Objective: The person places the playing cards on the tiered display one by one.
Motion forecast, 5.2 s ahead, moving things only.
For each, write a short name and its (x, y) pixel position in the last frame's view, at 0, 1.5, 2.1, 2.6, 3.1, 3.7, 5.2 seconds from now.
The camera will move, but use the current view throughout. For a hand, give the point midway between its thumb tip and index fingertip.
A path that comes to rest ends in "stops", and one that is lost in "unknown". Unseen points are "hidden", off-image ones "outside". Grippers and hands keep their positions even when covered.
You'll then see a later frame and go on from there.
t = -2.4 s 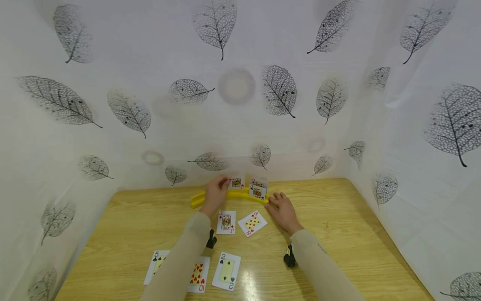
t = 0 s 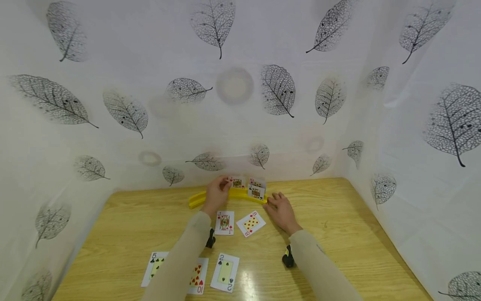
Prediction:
jack of hearts card: (225, 222) (225, 222) (225, 222) (225, 222) (225, 222) (221, 223) (225, 209)
left hand: (230, 181) (222, 218) (220, 221) unknown

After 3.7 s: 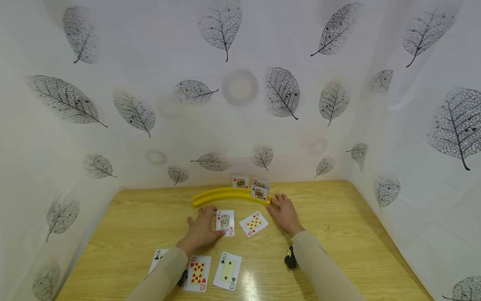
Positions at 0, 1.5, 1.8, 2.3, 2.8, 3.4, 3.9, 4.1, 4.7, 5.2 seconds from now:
jack of hearts card: (225, 222) (228, 209) (228, 203) (229, 198) (233, 195) (237, 192) stops
left hand: (221, 221) (223, 208) (222, 202) (223, 195) (227, 192) (231, 190) stops

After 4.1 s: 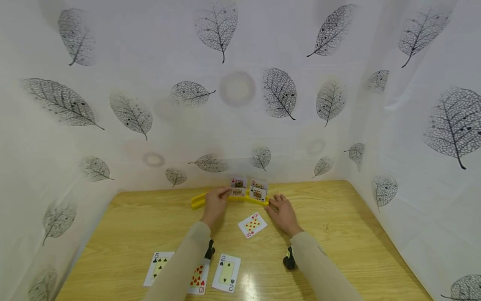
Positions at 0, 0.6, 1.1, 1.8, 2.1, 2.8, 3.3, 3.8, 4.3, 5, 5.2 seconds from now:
left hand: (231, 190) (231, 191) (230, 190) (230, 189) (229, 190) (240, 212) (244, 218) (247, 221) (248, 227) unknown

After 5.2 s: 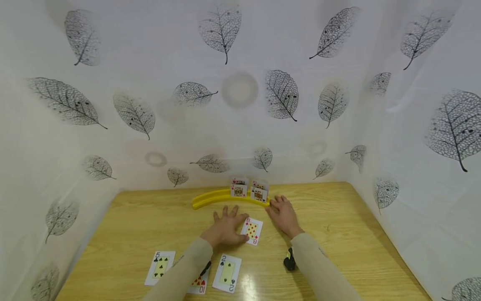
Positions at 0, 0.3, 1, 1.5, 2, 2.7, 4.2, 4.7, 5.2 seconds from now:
ten of diamonds card: (252, 231) (252, 231) (252, 231) (247, 230) (247, 230) (239, 219) (216, 188) (216, 185) (217, 184)
left hand: (248, 227) (248, 227) (248, 226) (244, 227) (240, 224) (234, 214) (210, 185) (209, 182) (211, 180)

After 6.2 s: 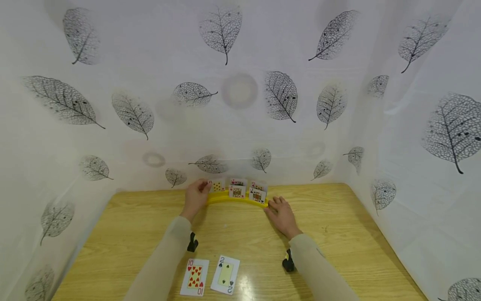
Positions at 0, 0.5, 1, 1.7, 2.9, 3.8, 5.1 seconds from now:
left hand: (210, 184) (211, 184) (209, 186) (204, 204) (194, 247) (192, 267) (192, 268)

